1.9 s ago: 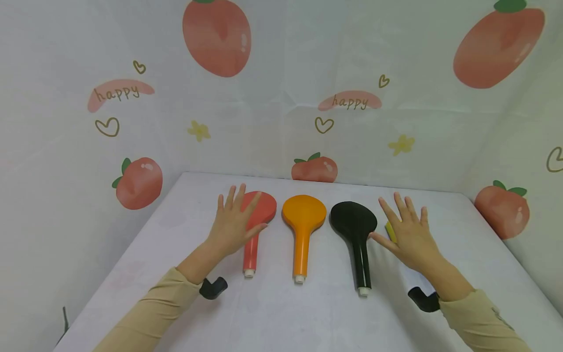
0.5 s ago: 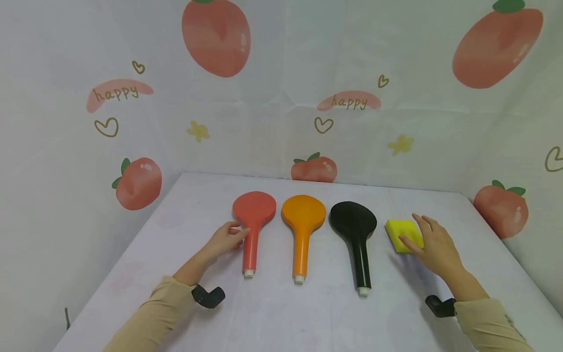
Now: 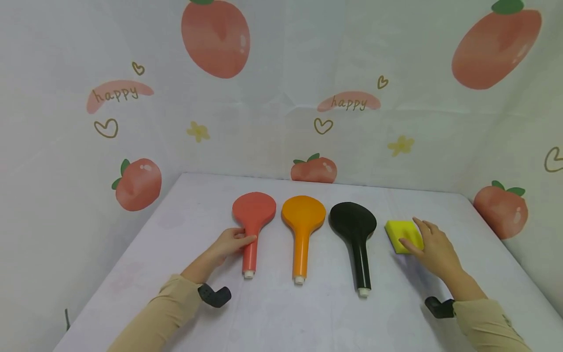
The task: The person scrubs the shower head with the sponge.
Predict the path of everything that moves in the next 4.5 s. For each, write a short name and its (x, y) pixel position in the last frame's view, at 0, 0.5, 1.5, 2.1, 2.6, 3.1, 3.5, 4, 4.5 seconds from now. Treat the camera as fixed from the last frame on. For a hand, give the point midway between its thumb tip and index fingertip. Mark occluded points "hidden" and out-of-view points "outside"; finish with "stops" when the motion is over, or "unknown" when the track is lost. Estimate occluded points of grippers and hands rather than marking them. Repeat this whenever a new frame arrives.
red shower head: (253, 223) (253, 221) (292, 225) (301, 223) (302, 225) (302, 226) (305, 228) stops
yellow sponge: (404, 236) (404, 236) (402, 235) (398, 215) (376, 206) (351, 211) (330, 219) (320, 224) (340, 207)
left hand: (245, 236) (247, 235) (286, 251) (294, 251) (301, 246) (303, 245) (307, 249) stops
right hand: (407, 231) (407, 235) (400, 241) (398, 221) (379, 214) (354, 222) (329, 233) (321, 240) (337, 222)

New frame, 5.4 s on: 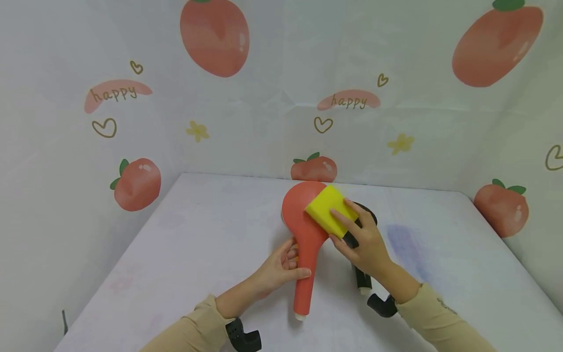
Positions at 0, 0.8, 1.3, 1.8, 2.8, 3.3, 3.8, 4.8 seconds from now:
yellow sponge: (333, 212) (335, 199) (333, 195) (335, 188) (318, 206) (300, 237) (309, 232) (346, 210)
right hand: (331, 225) (335, 211) (332, 205) (330, 199) (316, 222) (301, 253) (310, 249) (345, 223)

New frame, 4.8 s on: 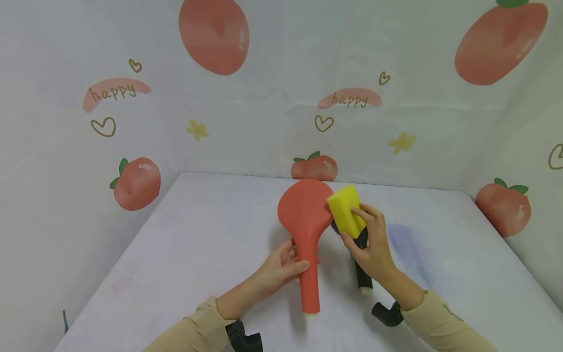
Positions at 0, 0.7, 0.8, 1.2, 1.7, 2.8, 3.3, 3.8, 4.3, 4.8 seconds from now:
red shower head: (306, 230) (306, 238) (307, 238) (308, 244) (308, 247) (303, 228) (300, 217) (305, 214) (304, 214) (306, 219)
yellow sponge: (347, 210) (331, 218) (329, 219) (325, 221) (319, 228) (327, 213) (337, 201) (347, 189) (352, 192) (359, 195)
left hand: (308, 252) (318, 267) (318, 267) (316, 268) (314, 265) (306, 249) (296, 238) (287, 234) (281, 228) (278, 227)
right hand: (346, 223) (329, 237) (328, 238) (324, 241) (319, 248) (328, 232) (339, 220) (350, 206) (357, 203) (365, 201)

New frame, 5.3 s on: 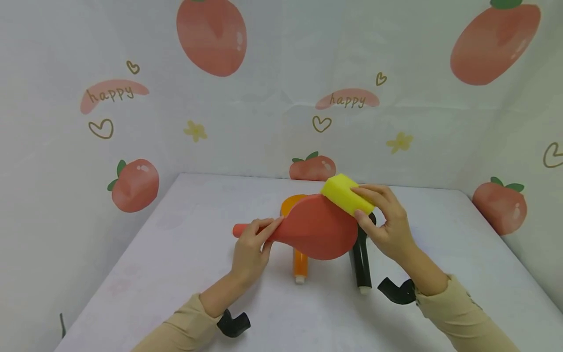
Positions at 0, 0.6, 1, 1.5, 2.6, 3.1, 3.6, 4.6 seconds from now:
yellow sponge: (348, 197) (338, 200) (324, 205) (326, 203) (360, 194) (345, 200) (329, 204) (310, 225)
left hand: (276, 229) (280, 232) (286, 233) (287, 235) (287, 239) (303, 249) (306, 251) (305, 255)
right hand: (356, 203) (335, 209) (319, 218) (319, 217) (363, 204) (348, 214) (332, 221) (308, 243)

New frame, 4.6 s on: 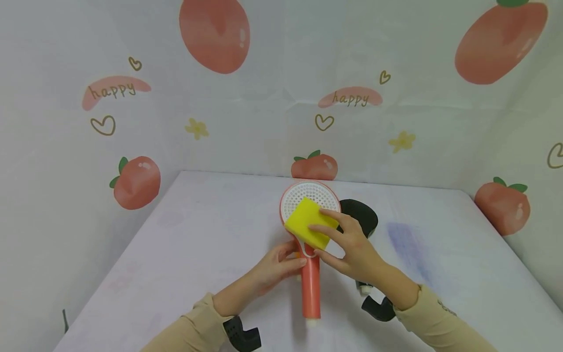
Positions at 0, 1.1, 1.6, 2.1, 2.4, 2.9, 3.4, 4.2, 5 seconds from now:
red shower head: (311, 233) (321, 241) (316, 235) (315, 233) (314, 231) (309, 227) (306, 225) stops
yellow sponge: (312, 224) (309, 214) (341, 195) (317, 222) (339, 202) (330, 224) (347, 211) (324, 237) (324, 237)
left hand: (307, 254) (312, 258) (307, 256) (306, 251) (305, 250) (302, 246) (301, 244) (299, 238) (292, 222)
right hand: (311, 242) (312, 232) (338, 213) (321, 239) (338, 220) (333, 243) (346, 229) (325, 256) (322, 256)

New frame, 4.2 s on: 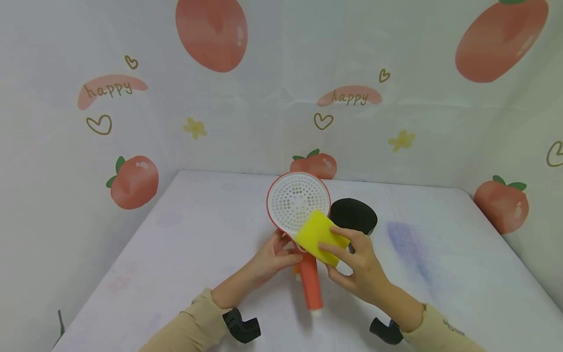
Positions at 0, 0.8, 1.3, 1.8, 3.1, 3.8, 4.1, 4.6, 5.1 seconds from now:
red shower head: (303, 224) (304, 224) (305, 222) (302, 219) (297, 217) stops
yellow sponge: (322, 238) (321, 238) (314, 236) (310, 265) (318, 258) (313, 278) (311, 274) (306, 278) (317, 257)
left hand: (297, 239) (289, 223) (290, 222) (287, 217) (281, 215) stops
right hand: (322, 258) (320, 258) (314, 256) (314, 281) (322, 275) (316, 296) (314, 291) (309, 296) (321, 277)

